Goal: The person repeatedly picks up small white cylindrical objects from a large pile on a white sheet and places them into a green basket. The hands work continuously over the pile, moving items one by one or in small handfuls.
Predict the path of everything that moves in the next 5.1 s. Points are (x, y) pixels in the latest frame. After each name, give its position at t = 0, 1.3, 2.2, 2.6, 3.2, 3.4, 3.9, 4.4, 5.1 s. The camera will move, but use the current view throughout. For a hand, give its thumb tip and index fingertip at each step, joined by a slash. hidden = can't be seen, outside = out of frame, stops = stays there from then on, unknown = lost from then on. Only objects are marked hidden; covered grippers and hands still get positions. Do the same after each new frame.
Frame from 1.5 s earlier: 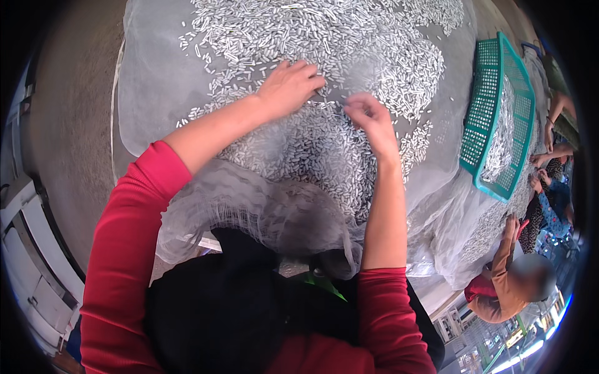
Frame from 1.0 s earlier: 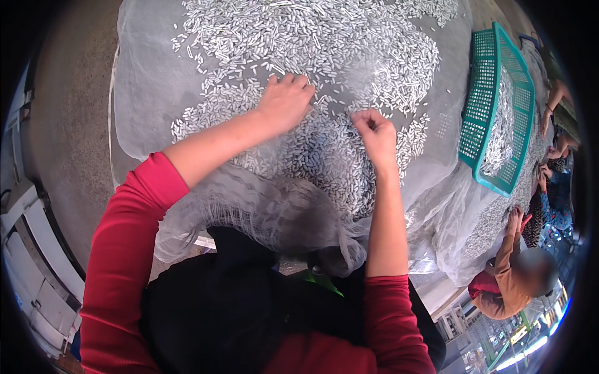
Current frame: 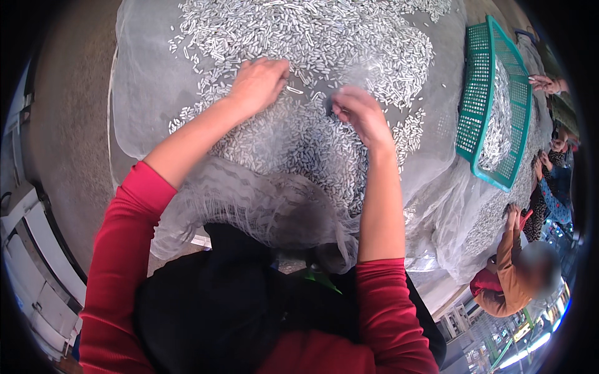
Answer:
long white cylindrical piece: (295, 90) (295, 90) (295, 90) (296, 90) (339, 108) hidden hidden hidden hidden
small bunch of white cylindrical pieces: hidden hidden hidden hidden hidden hidden (271, 66) (281, 77) (275, 75)
left hand: (280, 82)/(281, 78) (278, 70)/(285, 63) (276, 69)/(270, 63) (268, 60)/(268, 55) (260, 71)/(263, 66) (262, 69)/(265, 65) (264, 70)/(266, 63) (273, 81)/(274, 74) (266, 79)/(268, 73)
right hand: (337, 98)/(335, 97) (321, 49)/(315, 56) (320, 54)/(320, 55) (298, 81)/(299, 81) (344, 94)/(335, 89) (333, 93)/(328, 93) (324, 100)/(331, 100) (317, 98)/(321, 101) (301, 85)/(301, 82)

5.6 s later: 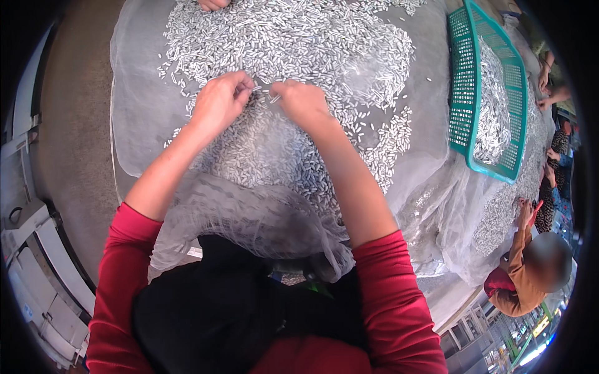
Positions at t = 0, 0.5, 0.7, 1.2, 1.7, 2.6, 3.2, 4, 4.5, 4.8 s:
small bunch of white cylindrical pieces: hidden hidden hidden hidden hidden hidden hidden (254, 71) (260, 78) (263, 83)
left hand: (246, 91)/(247, 86) (320, 130)/(324, 120) (289, 94)/(293, 86) (292, 108)/(311, 97) (219, 80)/(222, 56) (246, 83)/(254, 77) (262, 88)/(268, 81) (253, 77)/(265, 69) (258, 89)/(255, 81) (260, 88)/(259, 84)
right hand: (280, 99)/(277, 95) (329, 100)/(319, 103) (488, 111)/(481, 107) (354, 125)/(348, 105) (283, 95)/(275, 71) (292, 87)/(298, 84) (289, 86)/(295, 81) (338, 83)/(339, 82) (334, 70)/(334, 72) (334, 106)/(335, 102)

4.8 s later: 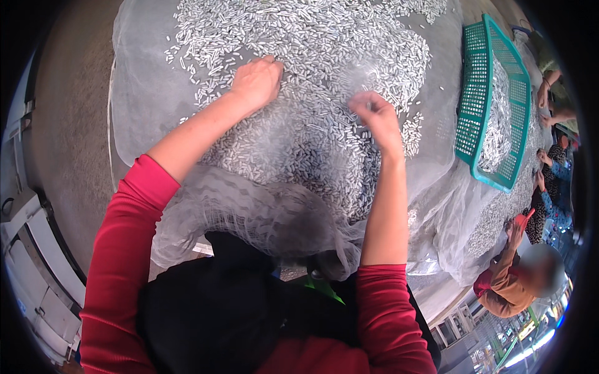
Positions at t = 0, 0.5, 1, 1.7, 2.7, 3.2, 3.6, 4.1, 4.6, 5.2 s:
small bunch of white cylindrical pieces: (281, 76) (288, 85) (299, 94) (315, 109) hidden hidden hidden hidden hidden hidden
handful of white cylindrical pieces: hidden (381, 122) (365, 116) hidden hidden hidden hidden hidden (375, 143) hidden
left hand: (275, 81)/(274, 76) (290, 79)/(298, 74) (322, 111)/(318, 107) (323, 100)/(329, 103) (354, 102)/(353, 100) (352, 102)/(351, 101) (362, 91)/(359, 87) (358, 96)/(356, 97) (314, 131)/(315, 126) (369, 136)/(376, 132)
right hand: (351, 106)/(352, 102) (382, 126)/(380, 122) (358, 118)/(359, 113) (386, 108)/(382, 104) (372, 111)/(374, 109) (384, 119)/(392, 116) (388, 123)/(392, 120) (360, 127)/(360, 124) (389, 139)/(378, 128) (428, 119)/(418, 114)

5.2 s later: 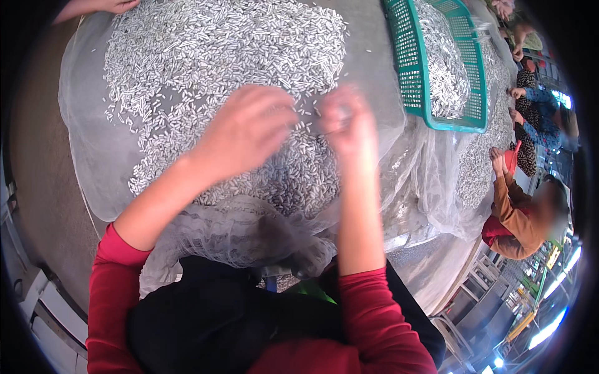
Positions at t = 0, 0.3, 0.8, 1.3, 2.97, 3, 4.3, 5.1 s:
handful of white cylindrical pieces: hidden hidden hidden hidden (228, 108) (228, 108) (225, 102) (204, 98)
left hand: (283, 128)/(288, 122) (207, 85)/(213, 77) (200, 160)/(213, 162) (188, 118)/(197, 110) (166, 120)/(164, 119) (164, 121)/(163, 120) (183, 92)/(163, 73) (133, 113)/(129, 116)
right hand: (355, 87)/(344, 86) (450, 58)/(467, 56) (281, 156)/(262, 151) (250, 116)/(256, 112) (237, 105)/(234, 97) (232, 108)/(230, 99) (216, 77)/(207, 85) (160, 114)/(165, 108)

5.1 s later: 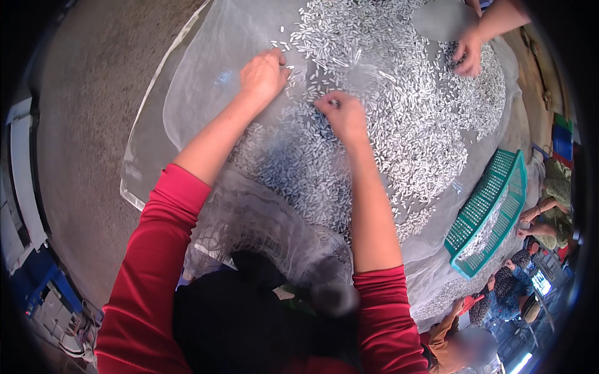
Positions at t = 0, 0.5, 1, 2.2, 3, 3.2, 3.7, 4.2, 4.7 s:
handful of white cylindrical pieces: (373, 142) (370, 131) hidden hidden (358, 112) (351, 106) hidden hidden hidden
left hand: (288, 69)/(280, 66) (272, 116)/(278, 110) (274, 134)/(274, 131) (319, 105)/(327, 102) (325, 102)/(325, 102) (325, 115)/(319, 108) (322, 118)/(323, 114) (316, 113)/(317, 108) (316, 100)/(326, 106)
right hand: (317, 102)/(323, 101) (371, 114)/(367, 111) (366, 102)/(362, 101) (362, 135)/(363, 130) (346, 113)/(352, 111) (342, 108)/(351, 106) (341, 110)/(347, 107) (353, 116)/(349, 113) (361, 124)/(355, 124)

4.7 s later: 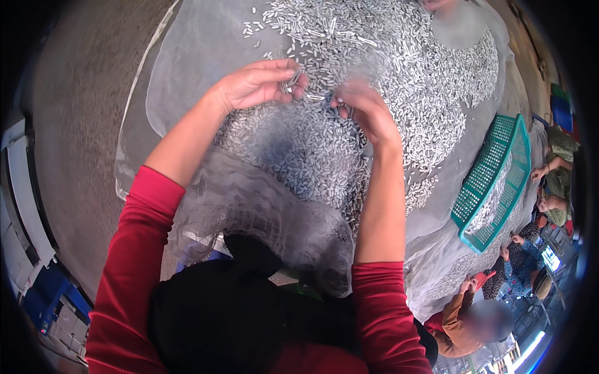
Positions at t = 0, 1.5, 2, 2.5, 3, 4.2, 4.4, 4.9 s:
handful of white cylindrical pieces: hidden hidden (369, 103) (369, 112) (364, 132) hidden hidden hidden
small bunch of white cylindrical pieces: (290, 84) (349, 75) (343, 76) (335, 77) (326, 79) hidden hidden hidden
left hand: (292, 71)/(304, 76) (358, 86)/(351, 79) (338, 89)/(339, 87) (353, 71)/(351, 68) (345, 67)/(351, 67) (288, 146)/(309, 152) (268, 137)/(285, 148) (342, 89)/(354, 86)
right hand: (344, 91)/(338, 91) (340, 108)/(345, 108) (360, 99)/(361, 95) (360, 104)/(361, 106) (374, 120)/(367, 112) (377, 147)/(379, 131) (323, 128)/(320, 113) (399, 166)/(399, 148)

